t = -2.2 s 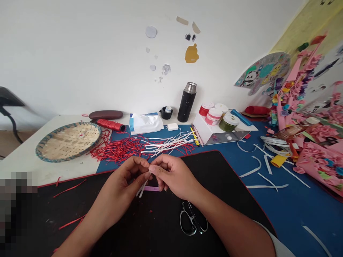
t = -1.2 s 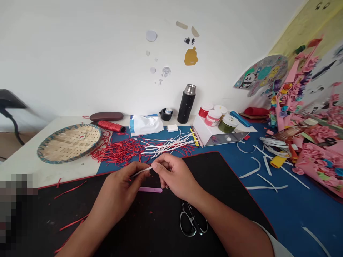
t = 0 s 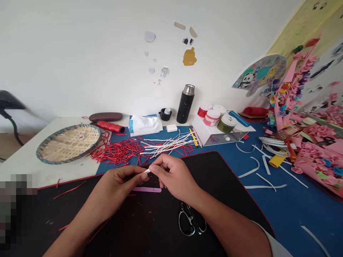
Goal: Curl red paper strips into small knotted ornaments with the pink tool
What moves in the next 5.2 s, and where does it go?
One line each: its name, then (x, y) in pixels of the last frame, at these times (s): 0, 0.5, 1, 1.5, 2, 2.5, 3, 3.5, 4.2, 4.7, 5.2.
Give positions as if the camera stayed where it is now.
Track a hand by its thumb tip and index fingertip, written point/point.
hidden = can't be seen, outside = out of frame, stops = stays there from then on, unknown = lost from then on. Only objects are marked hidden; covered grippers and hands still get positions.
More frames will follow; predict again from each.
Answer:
left hand: (151, 173)/(151, 176) (148, 171)/(144, 178) (152, 173)/(153, 175) (149, 170)/(149, 172) (145, 170)/(146, 171) (144, 172)/(146, 171) (145, 173)/(147, 172) (145, 174)/(149, 173) (146, 168)/(143, 185) (147, 173)/(146, 182) (130, 159)/(130, 164)

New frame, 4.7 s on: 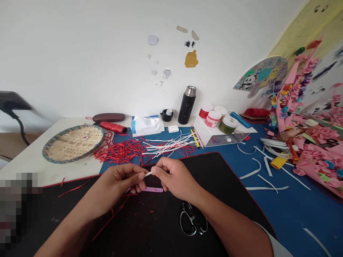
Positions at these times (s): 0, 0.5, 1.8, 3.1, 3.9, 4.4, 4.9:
folded white strip: (148, 173) (143, 171) (141, 192) (146, 173) stops
left hand: (150, 173)/(149, 181) (134, 159)/(133, 164) (151, 184)/(145, 195) (148, 169)/(147, 168) (147, 171)/(144, 171) stops
right hand: (151, 168)/(156, 175) (152, 166)/(158, 172) (146, 178)/(151, 183) (140, 178)/(146, 187) (140, 178)/(145, 188) (141, 181)/(144, 187) (142, 180)/(149, 190)

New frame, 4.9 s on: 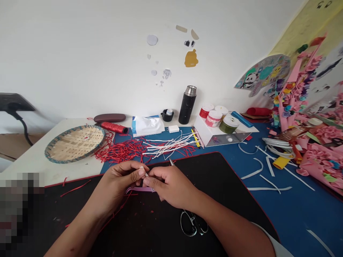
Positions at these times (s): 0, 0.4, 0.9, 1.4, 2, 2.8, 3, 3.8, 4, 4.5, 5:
left hand: (148, 169)/(146, 171) (148, 170)/(146, 171) (146, 169)/(145, 170) (149, 171)/(146, 174) (142, 164)/(142, 168) (146, 165)/(144, 171) (146, 167)/(144, 172) (147, 167)/(145, 173) (149, 168)/(147, 172) stops
right hand: (142, 180)/(149, 190) (143, 180)/(149, 191) (143, 181)/(148, 192) (142, 181)/(143, 190) (146, 173)/(144, 179) (146, 177)/(142, 171) (146, 178)/(140, 173) (145, 177)/(142, 174) (146, 176)/(144, 174) (144, 174)/(149, 173) (142, 174)/(152, 173)

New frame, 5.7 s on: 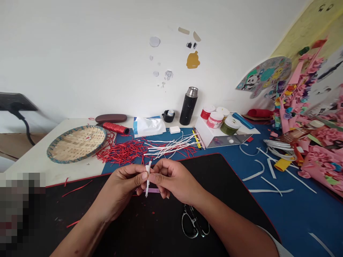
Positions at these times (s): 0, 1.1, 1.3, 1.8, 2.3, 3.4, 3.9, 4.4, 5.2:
left hand: (151, 174)/(148, 177) (159, 176)/(157, 176) (159, 174)/(157, 175) (159, 176)/(157, 178) (155, 170)/(155, 184) (156, 176)/(153, 192) (155, 174)/(149, 192) (156, 168)/(153, 185) (160, 176)/(158, 185)
right hand: (143, 178)/(154, 176) (149, 172)/(154, 169) (149, 170)/(154, 169) (147, 171)/(153, 170) (150, 167)/(155, 171) (151, 167)/(155, 172) (151, 167)/(153, 172) (152, 165)/(155, 168) (151, 165)/(155, 171)

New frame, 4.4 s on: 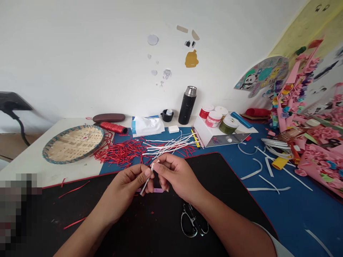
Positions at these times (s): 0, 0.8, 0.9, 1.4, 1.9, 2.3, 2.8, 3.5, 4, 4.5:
folded white strip: (147, 180) (150, 180) (150, 181) (151, 183) (150, 182) (152, 186) (150, 186) (150, 186) (147, 183) (147, 183)
left hand: (154, 168)/(151, 185) (158, 175)/(157, 185) (158, 175)/(155, 187) (156, 176)/(154, 185) (156, 175)/(152, 186) (158, 179)/(156, 189) (156, 175)/(154, 187) (157, 175)/(154, 188) (153, 172)/(149, 185) (152, 172)/(150, 188)
right hand: (150, 164)/(153, 167) (150, 164)/(154, 171) (149, 165)/(152, 171) (148, 168)/(150, 174) (152, 162)/(152, 168) (153, 161)/(152, 169) (153, 161)/(153, 169) (152, 162)/(155, 168) (152, 161)/(152, 170) (148, 168)/(151, 170)

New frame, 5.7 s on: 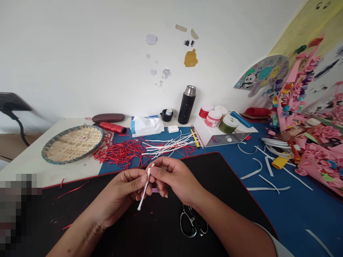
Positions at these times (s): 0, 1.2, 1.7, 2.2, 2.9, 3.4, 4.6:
left hand: (151, 175)/(150, 189) (157, 180)/(158, 189) (156, 178)/(158, 184) (158, 179)/(159, 185) (158, 180)/(159, 186) (156, 178)/(159, 185) (150, 178)/(152, 183)

